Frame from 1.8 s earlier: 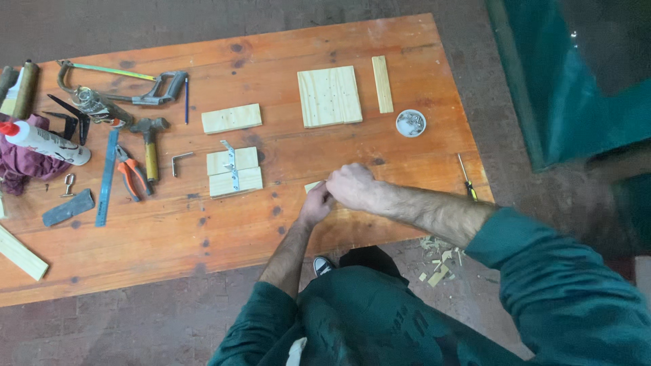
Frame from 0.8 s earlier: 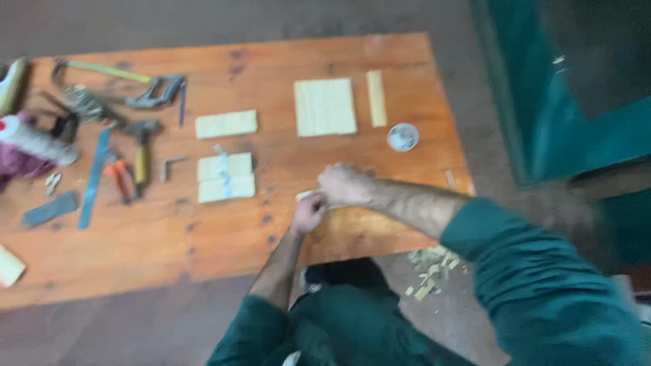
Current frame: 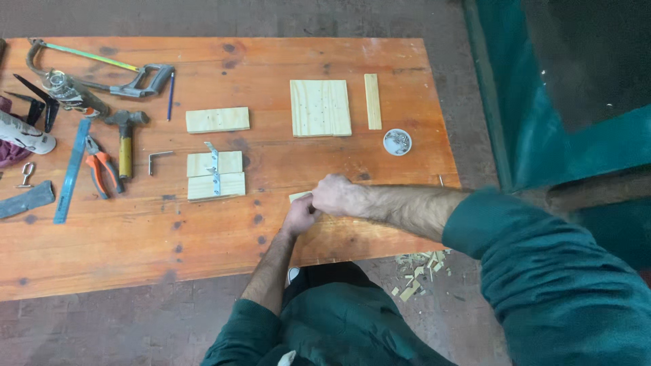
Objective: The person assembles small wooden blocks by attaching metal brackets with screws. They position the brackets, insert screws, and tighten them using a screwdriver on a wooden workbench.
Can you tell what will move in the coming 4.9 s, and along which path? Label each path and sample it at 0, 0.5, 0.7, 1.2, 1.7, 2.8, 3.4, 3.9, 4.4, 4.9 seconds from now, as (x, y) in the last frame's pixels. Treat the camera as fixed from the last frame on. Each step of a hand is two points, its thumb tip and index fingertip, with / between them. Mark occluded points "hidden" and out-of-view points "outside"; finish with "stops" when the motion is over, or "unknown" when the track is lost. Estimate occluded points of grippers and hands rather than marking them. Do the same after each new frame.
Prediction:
screwdriver with black and green handle: hidden hidden hidden (355, 200) (388, 205) (389, 198) stops
small wooden block with bracket: (315, 199) (314, 198) (319, 199) (323, 202) (322, 206) (299, 161) (211, 117) (218, 144) stops
small wooden block: (218, 120) (218, 120) (218, 120) (218, 120) (218, 120) (218, 120) (218, 120) (218, 120) (223, 122) (267, 112)
left hand: (323, 210)/(321, 208) (320, 212)/(318, 209) (321, 214)/(323, 208) (330, 204)/(332, 200) (321, 209)/(323, 204) (272, 174)/(262, 162) (183, 129)/(179, 121) (191, 149)/(190, 145) (195, 123)/(194, 119) (233, 119)/(230, 113)
right hand: (321, 201)/(326, 208) (315, 191)/(318, 192) (310, 200)/(312, 199) (356, 200)/(368, 201) (391, 214)/(389, 203) (326, 175)/(332, 155) (245, 124)/(247, 109) (242, 150)/(250, 140) (250, 123)/(254, 120) (301, 122)/(307, 109)

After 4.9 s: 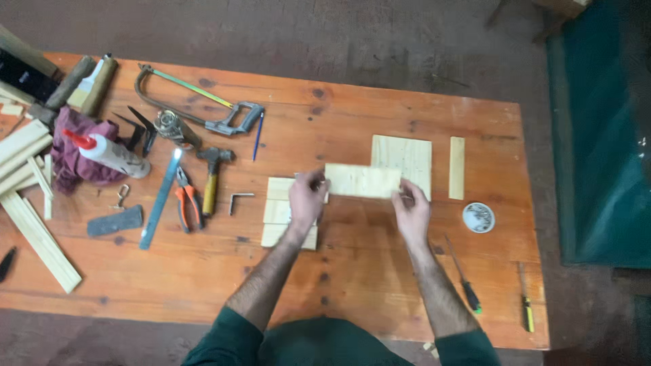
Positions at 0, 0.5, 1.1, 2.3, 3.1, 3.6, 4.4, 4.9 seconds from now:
small wooden block: (362, 181) (391, 261) (397, 262) (397, 262) (404, 265) stops
metal L-bracket: (236, 197) (236, 197) (236, 197) (316, 227) (400, 261) stops
left hand: (327, 181)/(324, 174) (365, 260)/(361, 254) (288, 235)/(289, 230) (316, 238)/(312, 230) (396, 278)/(392, 244) (397, 275)/(395, 249) stops
right hand: (394, 194)/(402, 181) (417, 271)/(422, 258) (338, 255)/(336, 250) (323, 219)/(322, 211) (404, 253)/(404, 250) stops

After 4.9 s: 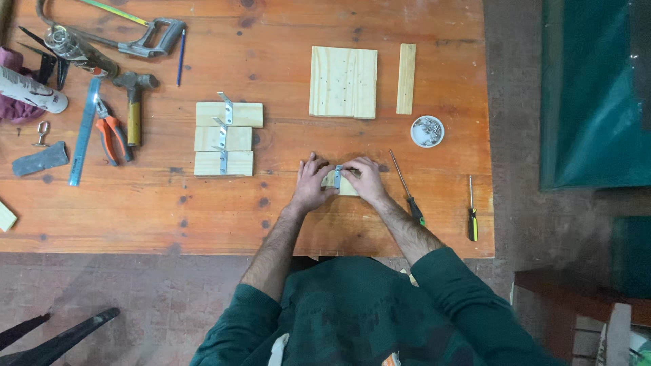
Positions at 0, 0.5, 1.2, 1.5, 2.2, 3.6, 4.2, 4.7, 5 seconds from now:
left hand: (340, 193)/(336, 168) (339, 193)/(335, 167) (327, 156)/(335, 141) (382, 146)/(388, 141) (408, 154)/(411, 151) (325, 169)/(324, 163) (329, 177)/(328, 171) (336, 175)/(339, 170) (338, 175)/(340, 171)
right hand: (340, 171)/(340, 167) (341, 172)/(340, 167) (372, 161)/(371, 155) (416, 149)/(418, 143) (426, 134)/(428, 133) (399, 155)/(399, 152) (404, 181)/(412, 180) (414, 200)/(423, 195) (417, 198)/(422, 188)

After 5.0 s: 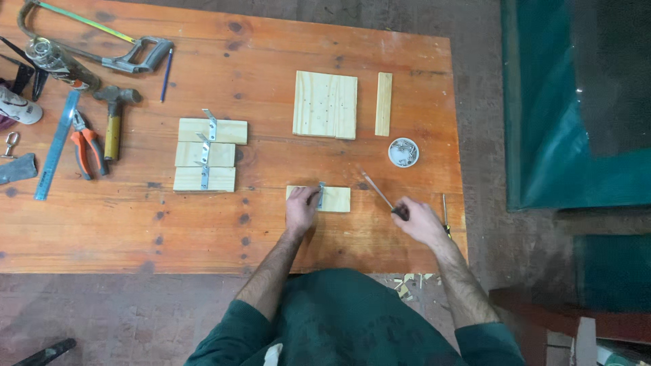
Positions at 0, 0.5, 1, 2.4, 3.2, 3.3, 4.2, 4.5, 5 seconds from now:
screwdriver with black and green handle: (391, 205) (359, 191) (349, 187) (321, 186) stops
right hand: (394, 217)/(398, 207) (373, 199)/(371, 190) (357, 191)/(360, 184) (325, 181)/(325, 179) (326, 182)/(325, 179) (326, 186)/(325, 179) (325, 183)/(327, 180) (327, 182)/(327, 181) (323, 181)/(323, 176)

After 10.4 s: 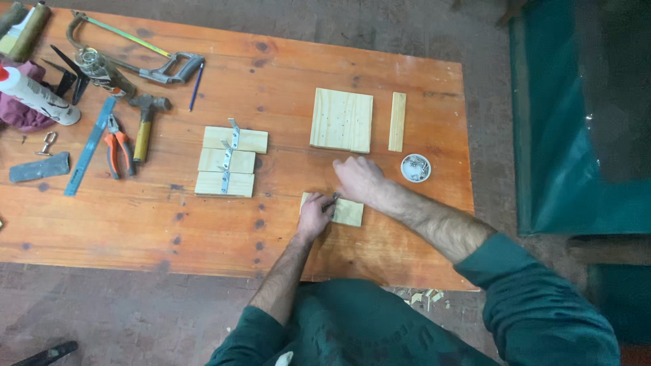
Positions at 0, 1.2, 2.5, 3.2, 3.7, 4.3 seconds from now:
left hand: (335, 208)/(335, 202) (335, 207)/(336, 201) (335, 206)/(336, 201) (335, 205)/(336, 199) (326, 202)/(327, 193) (332, 223)/(333, 190)
right hand: (337, 180)/(346, 177) (335, 181)/(346, 180) (333, 182)/(342, 179) (347, 194)/(340, 185) (341, 187)/(342, 184) (349, 188)/(344, 185)

